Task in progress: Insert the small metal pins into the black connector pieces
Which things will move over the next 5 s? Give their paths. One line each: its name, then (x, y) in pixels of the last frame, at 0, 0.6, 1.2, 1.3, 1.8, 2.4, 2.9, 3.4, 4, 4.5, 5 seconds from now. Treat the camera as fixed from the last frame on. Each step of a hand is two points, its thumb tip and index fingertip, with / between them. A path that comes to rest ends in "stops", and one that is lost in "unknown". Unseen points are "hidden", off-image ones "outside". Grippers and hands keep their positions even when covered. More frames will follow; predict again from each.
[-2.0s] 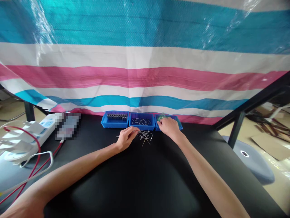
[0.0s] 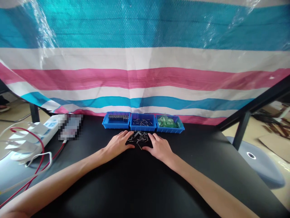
left hand: (134, 146)/(133, 132) (133, 141)/(134, 137) (134, 137)/(135, 136) (134, 136)/(135, 135) (136, 140)/(136, 132) (134, 141)/(132, 132) (137, 138)/(134, 136) (139, 144)/(136, 134) (138, 139)/(135, 134) stops
right hand: (144, 147)/(149, 134) (142, 147)/(149, 138) (145, 138)/(147, 138) (146, 137)/(146, 137) (145, 138)/(145, 133) (145, 145)/(148, 132) (144, 140)/(148, 137) (145, 139)/(146, 133) (145, 138)/(146, 136) (146, 136)/(147, 136) (146, 135)/(147, 137)

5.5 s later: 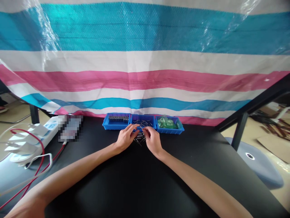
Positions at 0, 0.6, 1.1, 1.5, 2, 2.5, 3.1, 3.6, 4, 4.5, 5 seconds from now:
right hand: (145, 130)/(142, 131) (143, 129)/(142, 131) (142, 132)/(142, 137) (143, 132)/(143, 138) (144, 133)/(141, 132) (142, 135)/(140, 136) (145, 133)/(142, 134) (143, 133)/(141, 133) (144, 133)/(141, 132) (145, 133)/(141, 132) (143, 134)/(139, 134)

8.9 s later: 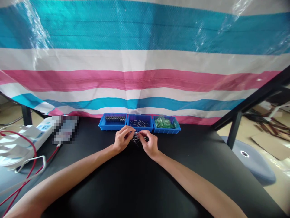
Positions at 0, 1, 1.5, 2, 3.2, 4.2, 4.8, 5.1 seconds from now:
right hand: (140, 135)/(139, 134) (139, 134)/(137, 136) (139, 133)/(141, 141) (142, 133)/(141, 136) (139, 135)/(138, 136) stops

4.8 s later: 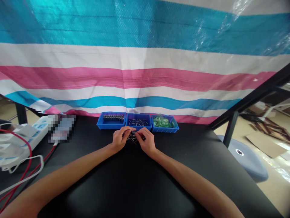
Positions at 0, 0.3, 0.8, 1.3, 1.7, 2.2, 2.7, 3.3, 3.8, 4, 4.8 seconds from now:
small black connector piece with metal pin: (135, 132) (135, 133) (135, 131) (134, 133) (136, 132) (136, 132) (134, 132) (136, 131) (135, 132) (139, 131) (140, 129)
left hand: (130, 131)/(132, 129) (127, 130)/(129, 128) (131, 131)/(131, 128) (132, 132)/(132, 128) (132, 132)/(134, 130) (131, 132)/(134, 126) (131, 131)/(133, 127) (133, 131)/(135, 126) (132, 130)/(135, 124) stops
right hand: (137, 133)/(136, 136) (137, 133)/(137, 136) (138, 133)/(136, 131) (137, 134)/(135, 135) (138, 132)/(137, 133) (139, 132)/(137, 133) (137, 134)/(135, 132) (140, 132)/(138, 134) (137, 135)/(135, 137) (141, 131)/(139, 133) (142, 130)/(140, 130)

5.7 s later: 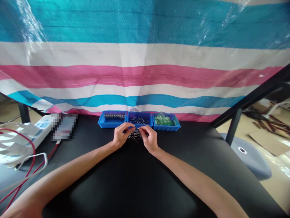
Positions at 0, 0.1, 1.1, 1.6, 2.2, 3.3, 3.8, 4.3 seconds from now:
right hand: (140, 130)/(139, 130) (140, 130)/(138, 131) (139, 133)/(136, 132) (141, 130)/(140, 135) (140, 129)/(139, 135) (142, 128)/(139, 126) (136, 137)/(135, 138) (134, 140)/(135, 138)

